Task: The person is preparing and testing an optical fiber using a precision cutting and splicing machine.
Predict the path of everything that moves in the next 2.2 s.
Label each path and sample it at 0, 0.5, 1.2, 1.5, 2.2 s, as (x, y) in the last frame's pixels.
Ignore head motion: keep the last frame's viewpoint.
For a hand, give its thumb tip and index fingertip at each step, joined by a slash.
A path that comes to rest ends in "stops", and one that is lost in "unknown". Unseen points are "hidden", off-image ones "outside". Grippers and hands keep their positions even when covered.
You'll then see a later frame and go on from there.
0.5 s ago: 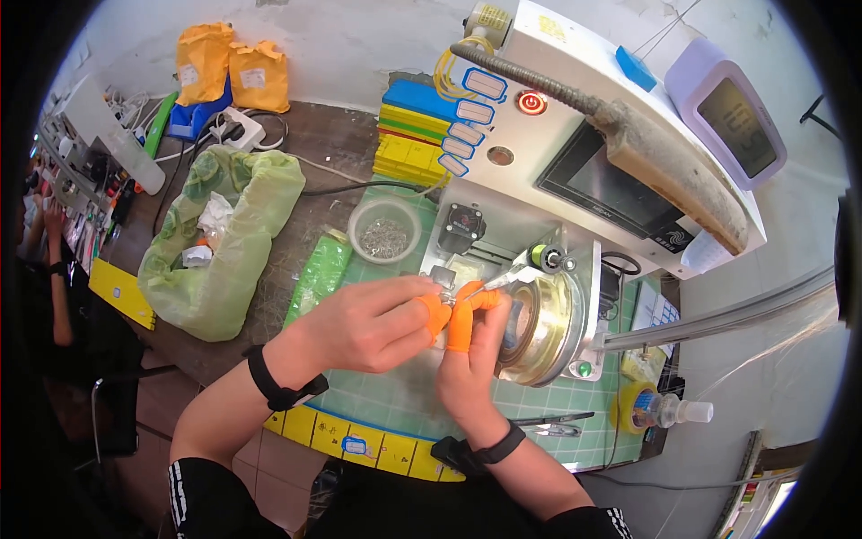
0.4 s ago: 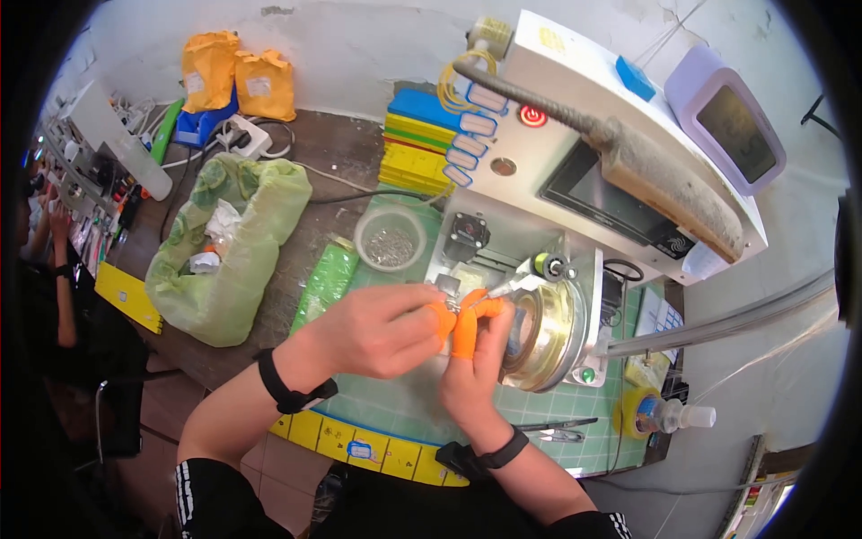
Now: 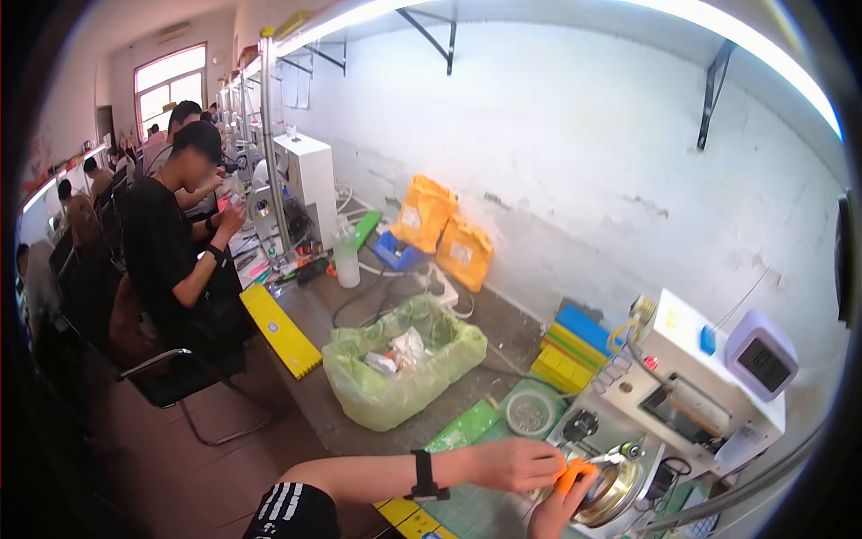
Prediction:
small metal clamp fixture: (547, 452) (540, 448) (540, 449) (542, 452) (593, 466)
left hand: (538, 478)/(544, 474) (524, 449)/(526, 435) (477, 480)/(511, 449) (488, 486)/(519, 450) outside
right hand: (565, 471)/(567, 467) (551, 465)/(561, 454) (534, 462)/(541, 457) (497, 520)/(505, 493) unknown

